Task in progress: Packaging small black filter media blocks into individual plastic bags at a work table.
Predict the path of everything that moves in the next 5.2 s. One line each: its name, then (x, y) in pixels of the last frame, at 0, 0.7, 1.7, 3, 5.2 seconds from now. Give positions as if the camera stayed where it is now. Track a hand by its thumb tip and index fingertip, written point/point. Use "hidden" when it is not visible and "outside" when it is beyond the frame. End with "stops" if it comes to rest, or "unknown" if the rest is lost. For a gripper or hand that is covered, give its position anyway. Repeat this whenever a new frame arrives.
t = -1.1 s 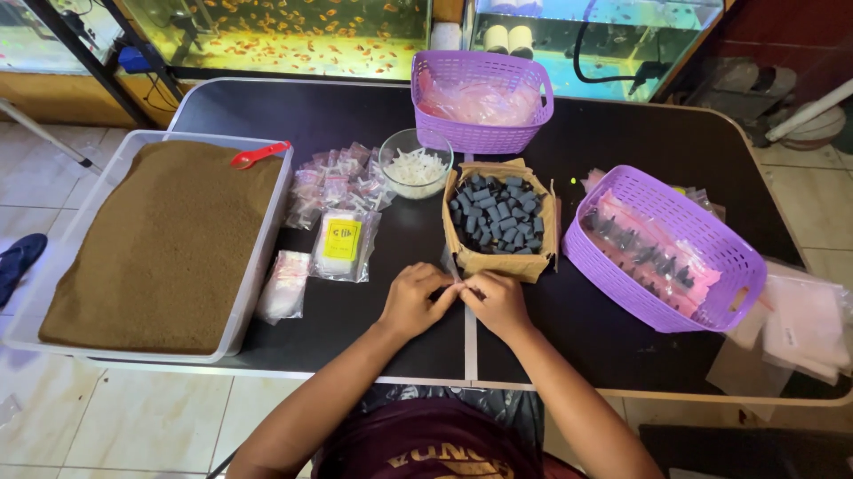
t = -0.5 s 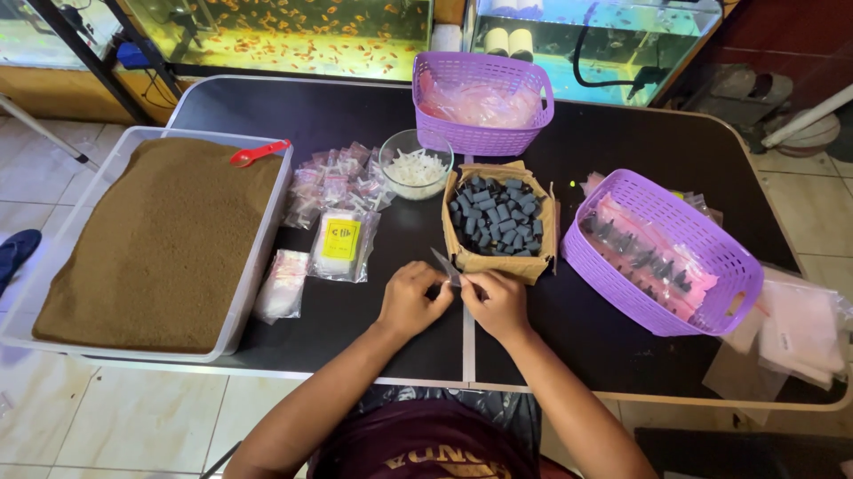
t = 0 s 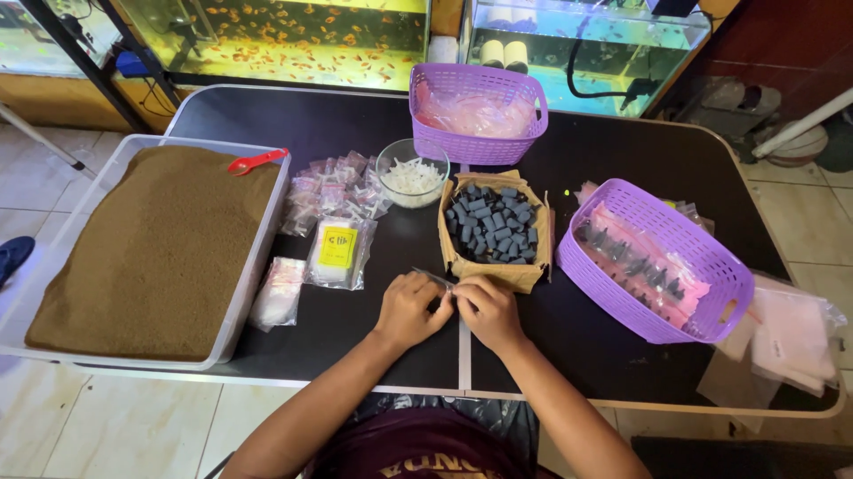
small clear plastic bag: (437, 279) (452, 283) (446, 297) (441, 283) (440, 280)
left hand: (451, 292)/(440, 298) (469, 319)/(458, 267) (460, 319)/(457, 276) (423, 268)/(426, 261) unknown
right hand: (462, 285)/(454, 292) (463, 285)/(449, 283) (452, 299)/(446, 288) (458, 290)/(457, 275) (460, 290)/(455, 276)

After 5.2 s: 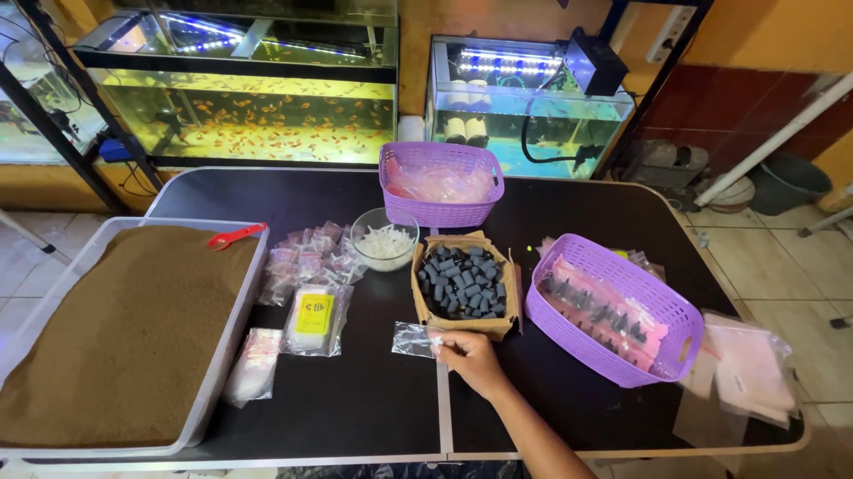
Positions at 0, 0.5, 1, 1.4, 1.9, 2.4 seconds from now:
small clear plastic bag: (416, 341) (417, 340) (418, 342) (416, 344) (421, 356) (426, 369)
right hand: (436, 349)/(430, 335) (436, 349)/(430, 334) (437, 348)/(431, 334) (437, 353)/(433, 340) (425, 373)/(421, 361) (433, 372)/(433, 374)

